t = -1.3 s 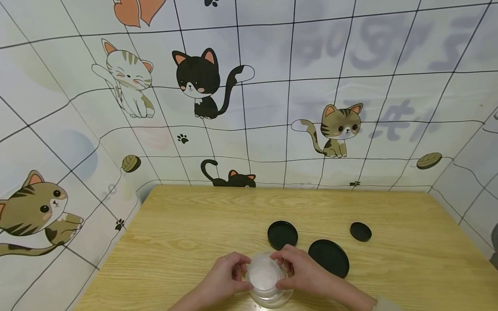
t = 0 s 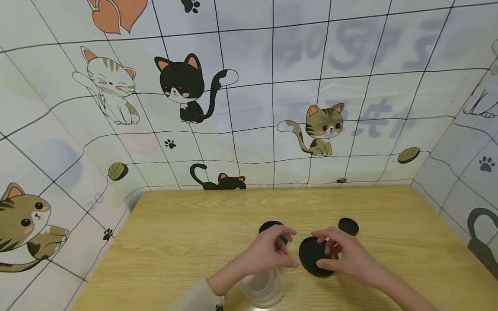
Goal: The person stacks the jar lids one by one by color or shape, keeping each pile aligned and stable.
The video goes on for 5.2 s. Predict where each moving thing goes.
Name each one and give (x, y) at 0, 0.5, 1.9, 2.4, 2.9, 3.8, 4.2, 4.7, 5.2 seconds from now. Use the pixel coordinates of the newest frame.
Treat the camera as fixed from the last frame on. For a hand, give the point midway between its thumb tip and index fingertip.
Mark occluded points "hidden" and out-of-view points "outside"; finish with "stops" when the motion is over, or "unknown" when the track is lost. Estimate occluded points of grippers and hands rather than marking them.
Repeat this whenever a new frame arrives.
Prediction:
large black jar lid: (316, 257) (321, 257) (330, 268) (338, 282) (338, 280) (342, 287) stops
left hand: (301, 250) (309, 249) (319, 267) (325, 282) (325, 280) (271, 226) (261, 226) (264, 232) (266, 235)
right hand: (317, 248) (335, 252) (345, 272) (353, 285) (350, 282) (313, 228) (291, 230) (288, 235) (286, 237)

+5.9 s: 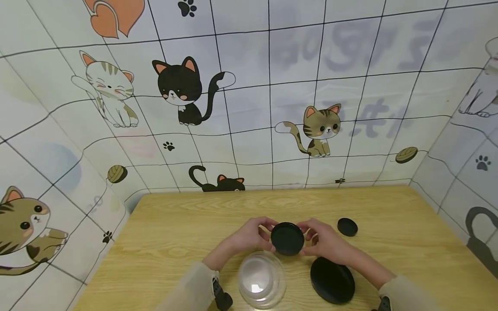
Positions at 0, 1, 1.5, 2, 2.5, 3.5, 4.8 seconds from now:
medium black jar lid: (287, 238) (333, 270) (334, 277) (331, 275) (330, 273) (331, 278) (331, 278)
left hand: (280, 238) (324, 268) (323, 276) (321, 275) (320, 276) (339, 230) (342, 233)
right hand: (300, 239) (347, 272) (346, 279) (343, 277) (340, 277) (355, 228) (353, 234)

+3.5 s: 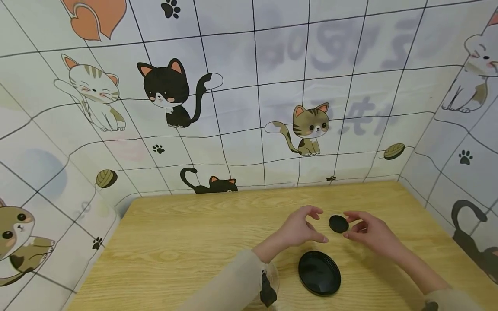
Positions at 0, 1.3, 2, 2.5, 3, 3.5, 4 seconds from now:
small black jar lid: (338, 224) (335, 228) (334, 232) (324, 244) (312, 264) (312, 270) (311, 271)
left hand: (330, 228) (333, 230) (332, 234) (322, 245) (312, 267) (310, 272) (311, 272)
right hand: (346, 225) (344, 231) (343, 235) (333, 247) (323, 268) (321, 272) (320, 274)

